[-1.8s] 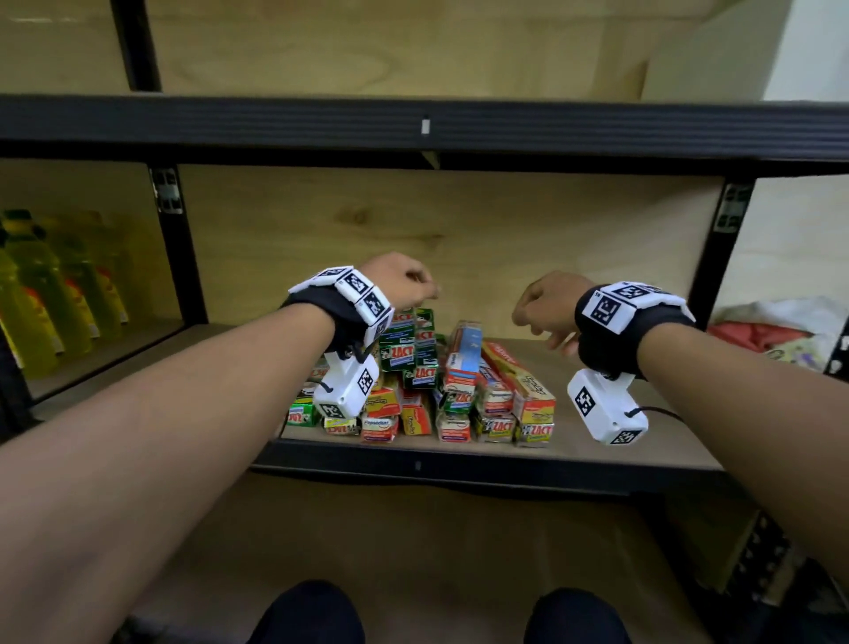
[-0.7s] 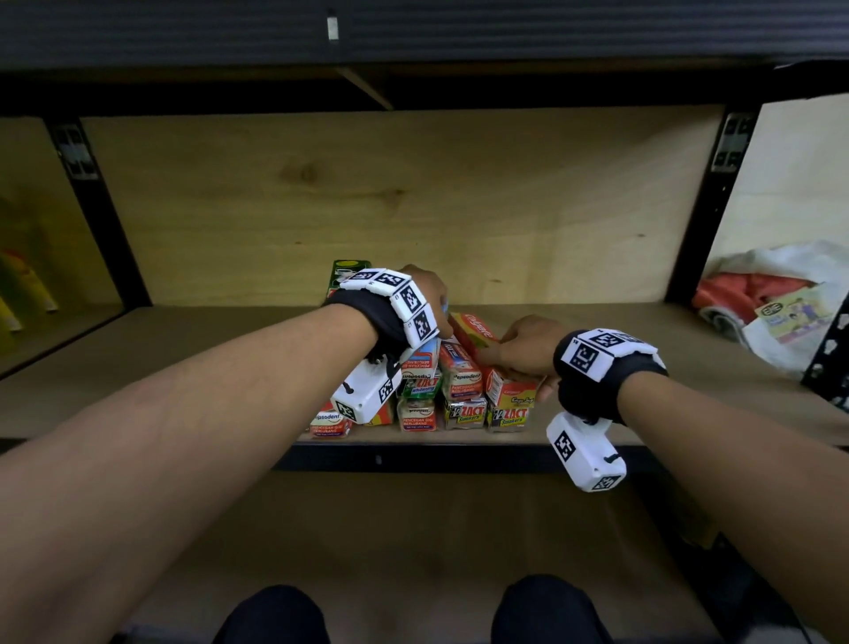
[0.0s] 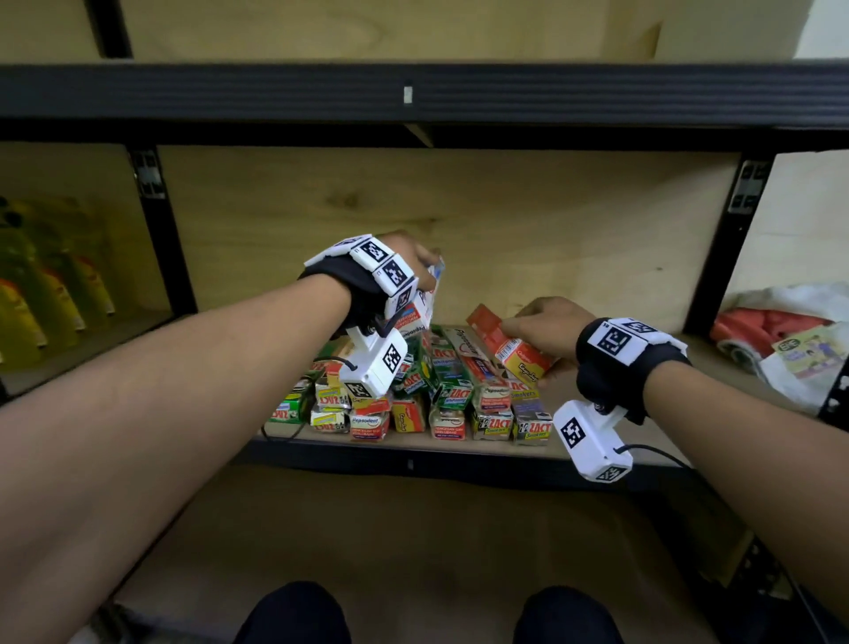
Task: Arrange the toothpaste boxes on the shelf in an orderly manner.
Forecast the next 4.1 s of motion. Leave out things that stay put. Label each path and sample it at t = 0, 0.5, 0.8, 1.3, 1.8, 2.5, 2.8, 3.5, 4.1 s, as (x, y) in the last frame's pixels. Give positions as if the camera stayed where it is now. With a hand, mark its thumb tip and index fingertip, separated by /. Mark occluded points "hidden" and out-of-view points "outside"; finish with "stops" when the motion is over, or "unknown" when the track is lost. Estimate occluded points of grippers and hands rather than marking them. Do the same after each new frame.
blue and white Pepsodent box: (419, 305) (332, 324) (324, 334) (324, 339) (316, 340) (321, 344) (317, 349) (305, 362) (304, 351)
red and yellow Colgate box: (511, 345) (430, 335) (429, 335) (432, 342) (450, 340) stops
red and white Pepsodent box: (480, 372) (480, 372) (480, 372) (480, 372) (480, 372) (490, 391) (493, 387) (422, 310) (356, 327)
left hand: (431, 281)/(440, 259) (342, 297)/(347, 273) (327, 317)/(331, 303) (326, 320)/(329, 310) (322, 325)/(310, 320) (327, 335)/(325, 352) (352, 310)/(339, 319) (339, 337)/(324, 327) (315, 350)/(303, 344)
right hand: (496, 328)/(512, 335) (421, 318)/(437, 315) (424, 320)/(433, 318) (425, 323)/(434, 322) (466, 333)/(454, 329) (470, 365)/(462, 345) (475, 358)/(469, 344) (427, 295)/(415, 287) (339, 308)/(365, 305)

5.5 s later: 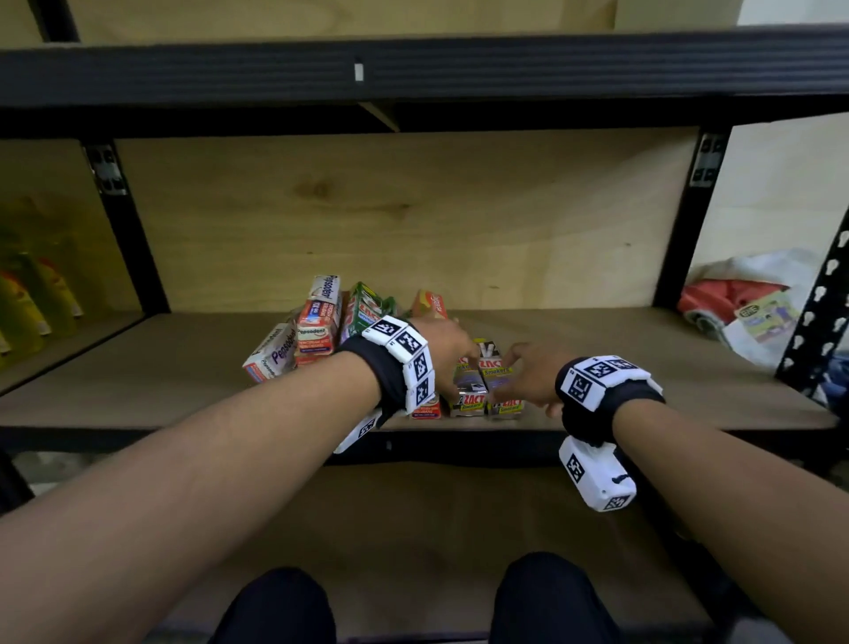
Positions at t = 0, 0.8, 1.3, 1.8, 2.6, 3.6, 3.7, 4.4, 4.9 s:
Zact Smokers toothpaste box: (501, 382) (542, 378) (603, 383) (594, 378) (609, 379) (600, 367) (598, 363) (595, 356) (586, 350)
Zact Smokers toothpaste box: (468, 390) (489, 392) (559, 397) (537, 391) (601, 402) (602, 389) (600, 386) (599, 377) (593, 373)
left hand: (459, 397)/(473, 364) (476, 406)/(498, 376) (560, 408)/(562, 375) (498, 378)/(514, 363) (588, 403)/(581, 372) (551, 385)/(579, 361) (555, 382)/(582, 357) unknown
right hand: (487, 394)/(504, 364) (568, 384)/(557, 371) (641, 382)/(608, 372) (645, 378)/(615, 370) (650, 370)/(612, 376) (666, 393)/(618, 369) (664, 389)/(619, 366) (636, 369)/(604, 346) (620, 366)/(611, 343)

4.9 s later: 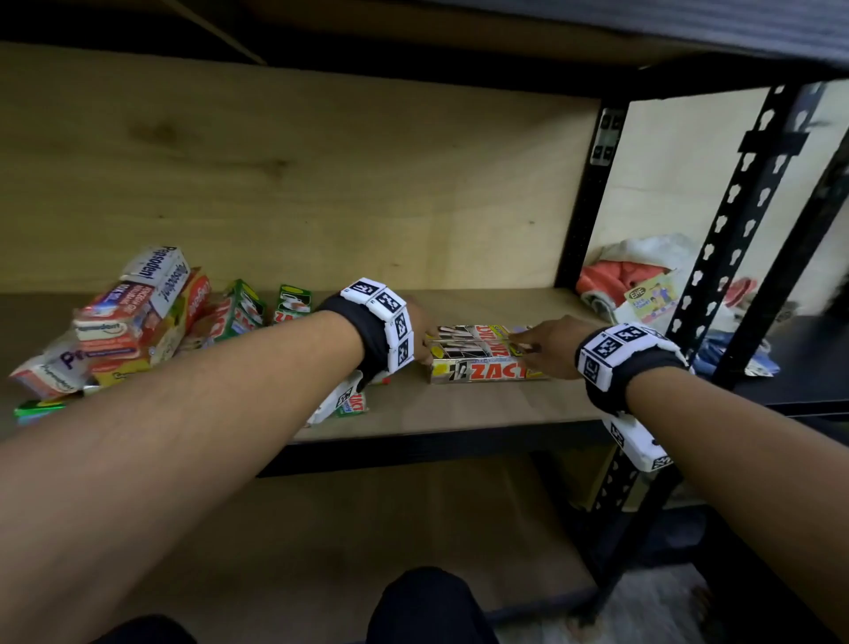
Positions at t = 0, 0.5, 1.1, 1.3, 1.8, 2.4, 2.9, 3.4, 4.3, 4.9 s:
blue and white Pepsodent box: (53, 368) (53, 368) (53, 368) (53, 368) (40, 344) (56, 337) (115, 262) (240, 301) (250, 310) (250, 310)
red and white Pepsodent box: (135, 300) (135, 300) (135, 300) (135, 300) (135, 308) (177, 302) (281, 283) (346, 318) (359, 316) (367, 315)
left hand: (428, 355)/(421, 343) (299, 324)/(295, 315) (127, 302)/(140, 279) (97, 294)/(110, 273) (49, 335)/(63, 314) (77, 340)/(74, 331) (147, 265)/(151, 248) (281, 280)/(259, 289) (160, 285)/(131, 300) (72, 371)/(70, 359)
right hand: (515, 355)/(508, 329) (437, 337)/(435, 320) (211, 308)/(238, 300) (146, 301)/(178, 296) (73, 277)/(162, 285) (138, 290)/(176, 294) (260, 271)/(265, 264) (322, 299)/(343, 302) (251, 279)/(239, 282) (92, 318)/(163, 288)

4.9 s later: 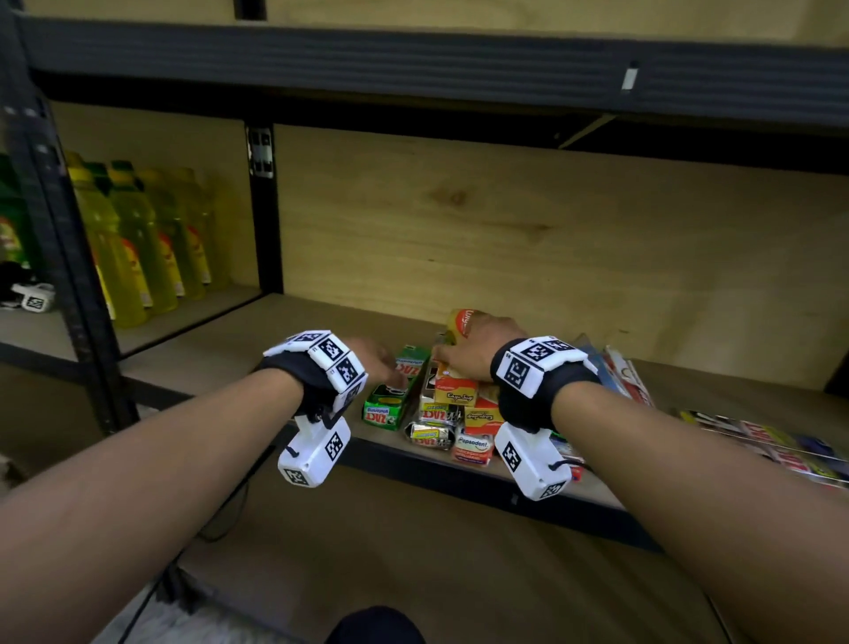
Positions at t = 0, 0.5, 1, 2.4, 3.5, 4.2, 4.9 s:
red and yellow Colgate box: (458, 361) (461, 355) (544, 352) (575, 380) stops
Zact Smokers toothpaste box: (436, 402) (436, 402) (442, 386) (609, 307) (824, 499) (829, 509) (808, 506)
left hand: (408, 381)/(395, 370) (410, 389)/(397, 381) (471, 373)/(447, 360) (562, 353)/(584, 251) (747, 498)/(736, 459) (740, 473)/(750, 466) (564, 375)/(553, 366)
right hand: (434, 345)/(470, 328) (439, 338)/(464, 337) (516, 327)/(535, 315) (646, 331)/(642, 286) outside outside (675, 400)/(653, 391)

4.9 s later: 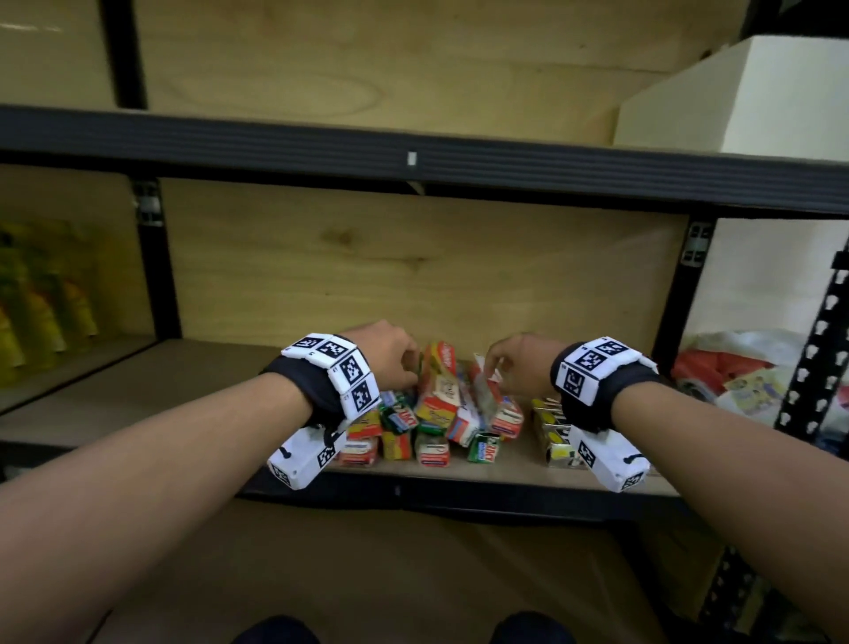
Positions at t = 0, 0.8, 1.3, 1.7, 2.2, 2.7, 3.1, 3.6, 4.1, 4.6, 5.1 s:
Zact Smokers toothpaste box: (323, 425) (320, 422) (322, 412) (320, 405) (319, 415) (304, 437) (296, 441) (307, 384) (326, 355) (326, 308) (378, 328)
left hand: (416, 376)/(411, 371) (280, 450)/(288, 409) (276, 453)/(279, 430) (276, 453)/(275, 430) (275, 453)/(274, 433) (274, 450)/(262, 445) (271, 455)/(265, 440) (304, 441)/(298, 383) (305, 400)/(299, 373) (335, 355)/(341, 347) (338, 330)/(318, 286)
right hand: (500, 385)/(488, 380) (324, 451)/(310, 415) (326, 452)/(302, 431) (314, 455)/(287, 437) (320, 442)/(298, 437) (322, 476)/(274, 461) (303, 451)/(268, 437) (292, 351)/(317, 339) (340, 311)/(362, 328) (339, 374)/(355, 354) (426, 352)/(422, 342)

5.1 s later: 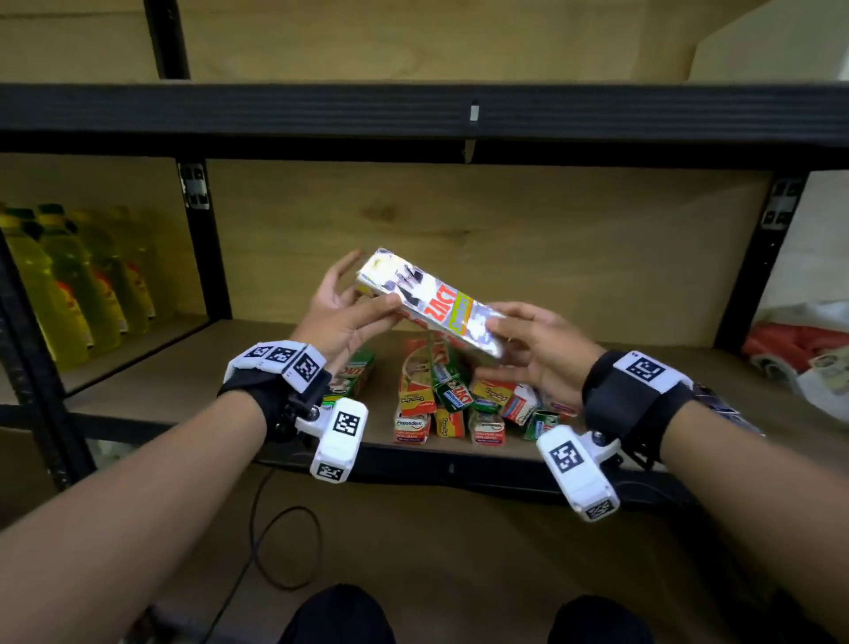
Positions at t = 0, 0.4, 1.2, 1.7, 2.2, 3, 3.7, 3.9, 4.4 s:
Zact Smokers toothpaste box: (432, 303) (563, 325) (703, 452) (705, 459) (688, 448) (700, 448) (690, 442) (696, 447) (662, 444)
left hand: (393, 304)/(369, 260) (515, 331)/(496, 286) (653, 464)/(639, 423) (650, 460)/(653, 420) (649, 451)/(642, 407) (663, 443)/(633, 404) (667, 442)/(637, 403) (653, 433)/(627, 405) (554, 341)/(546, 341)
right hand: (485, 327)/(479, 316) (619, 358)/(610, 316) (775, 482)/(748, 425) (768, 471)/(718, 422) (753, 454)/(700, 413) (656, 377)/(641, 364) (652, 386)/(641, 379) (680, 391)/(649, 387) (611, 365)/(595, 364)

